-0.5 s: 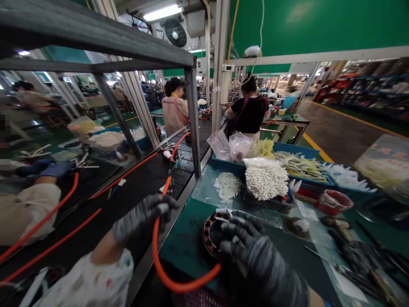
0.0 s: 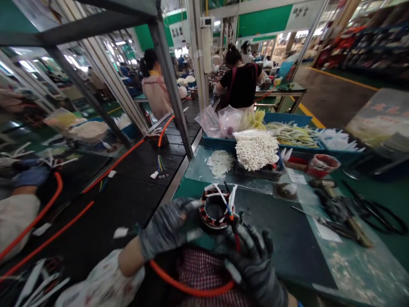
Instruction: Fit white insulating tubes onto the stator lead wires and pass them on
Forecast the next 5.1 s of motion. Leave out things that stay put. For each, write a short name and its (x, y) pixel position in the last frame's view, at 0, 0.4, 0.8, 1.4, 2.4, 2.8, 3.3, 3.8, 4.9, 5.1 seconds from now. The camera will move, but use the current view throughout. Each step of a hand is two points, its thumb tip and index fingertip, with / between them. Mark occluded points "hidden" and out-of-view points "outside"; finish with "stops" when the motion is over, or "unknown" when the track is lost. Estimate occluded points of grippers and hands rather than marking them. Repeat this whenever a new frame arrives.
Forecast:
stator with orange cable and white-sleeved leads: (216, 211) (224, 214) (223, 218) (222, 216) (221, 215) (219, 210) stops
curved green circuit board: hidden hidden hidden hidden hidden (270, 239) (273, 251) (264, 205) (247, 220) (265, 202)
left hand: (198, 233)/(200, 213) (221, 237)/(225, 227) (214, 212)/(221, 219) (201, 218)/(210, 222) (246, 208)/(248, 197) (254, 225)/(261, 221) (253, 237)/(256, 215) (235, 259)/(243, 233) (207, 166)/(204, 165) (201, 172)/(203, 158)
right hand: (230, 257)/(224, 249) (261, 230)/(251, 220) (234, 227)/(226, 219) (239, 226)/(233, 231) (259, 247)/(260, 241) (291, 237)/(284, 230) (263, 250)/(255, 243) (266, 204)/(255, 199) (239, 232)/(237, 224) (261, 212)/(253, 214)

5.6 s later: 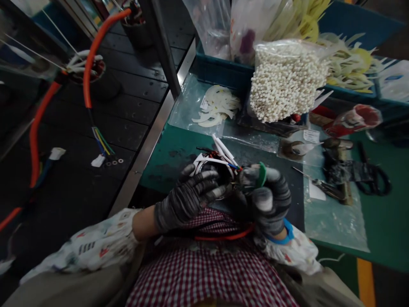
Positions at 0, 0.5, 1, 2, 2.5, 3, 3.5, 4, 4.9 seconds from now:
stator with orange cable and white-sleeved leads: (213, 174) (210, 175) (215, 191) (227, 193) (225, 191) (242, 191) (238, 185) (209, 167) (206, 167)
curved green circuit board: (262, 174) (202, 184) hidden hidden hidden hidden hidden (199, 179) (210, 180)
left hand: (210, 192)/(224, 190) (186, 182)/(194, 163) (206, 214)/(220, 173) (220, 217)/(242, 185) (225, 219)/(220, 178) (245, 210)/(255, 181) (240, 208)/(249, 178) (207, 172)/(195, 135) (196, 188)/(208, 182)
right hand: (254, 187)/(250, 172) (206, 185)/(200, 177) (215, 214)/(203, 207) (226, 212)/(236, 182) (226, 209)/(239, 181) (248, 211)/(244, 201) (241, 204)/(234, 190) unknown

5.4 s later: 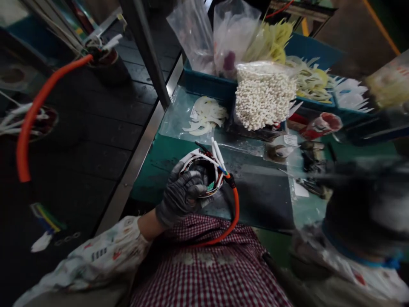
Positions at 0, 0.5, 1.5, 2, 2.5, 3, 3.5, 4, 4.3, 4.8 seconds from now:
curved green circuit board: (210, 186) (211, 187) (211, 187) (211, 187) (212, 188) (211, 184) (211, 184) (217, 177) stops
white cable tie: hidden hidden (208, 194) (211, 192) (231, 154) stops
white cable tie: hidden hidden hidden hidden hidden hidden hidden (258, 196) (225, 195) (213, 172)
left hand: (210, 193)/(205, 190) (210, 197)/(207, 189) (210, 197)/(207, 192) (210, 196)/(209, 190) (199, 192)/(203, 191) (188, 185)/(194, 188) (200, 189)/(194, 187) (202, 188)/(198, 183) (206, 189)/(201, 184) (204, 191)/(206, 185)

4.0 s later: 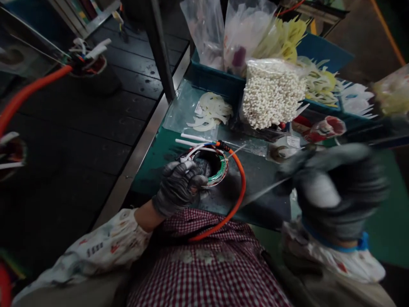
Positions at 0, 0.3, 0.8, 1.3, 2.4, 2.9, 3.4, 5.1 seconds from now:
stator with orange cable and white-sleeved leads: (208, 166) (208, 166) (209, 166) (207, 166) (208, 165) (204, 166) (205, 165) (216, 182)
curved green circuit board: (219, 173) (219, 172) (219, 175) hidden (221, 167) (212, 179) (213, 174) hidden
white cable tie: (262, 193) (227, 191) (215, 169) (212, 184) (212, 177) (218, 171) (206, 187) (206, 187)
small white glue bottle: (287, 153) (287, 153) (287, 153) (287, 153) (287, 153) (287, 153) (284, 153) (244, 209)
left hand: (203, 183)/(199, 178) (208, 185)/(203, 179) (206, 187)/(208, 180) (206, 186)/(205, 181) (206, 188)/(206, 181) (206, 187)/(205, 182) (199, 159)/(197, 151) (212, 190)/(217, 169)
right hand: (285, 162)/(292, 165) (256, 196)/(263, 200) (210, 185)/(211, 170) (213, 175)/(211, 171) (213, 195)/(212, 187) (229, 160)/(227, 161) (281, 151)/(289, 150) (232, 207)/(230, 200)

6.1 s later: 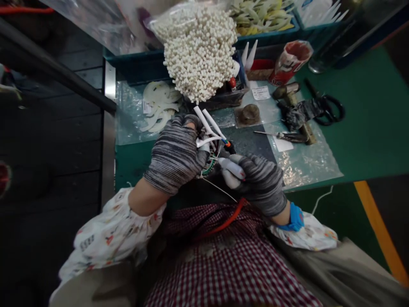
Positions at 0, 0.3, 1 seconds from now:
stator with orange cable and white-sleeved leads: (201, 153) (198, 158) (189, 166)
curved green circuit board: (208, 168) (203, 172) (197, 174)
white cable tie: (219, 152) (219, 152) (204, 174)
small white glue bottle: (232, 168) (263, 133) (252, 112)
left hand: (204, 141)/(202, 129) (195, 149)/(197, 137) (193, 169)/(182, 137)
right hand: (225, 168)/(226, 161) (261, 135)/(256, 125) (208, 178)/(211, 165)

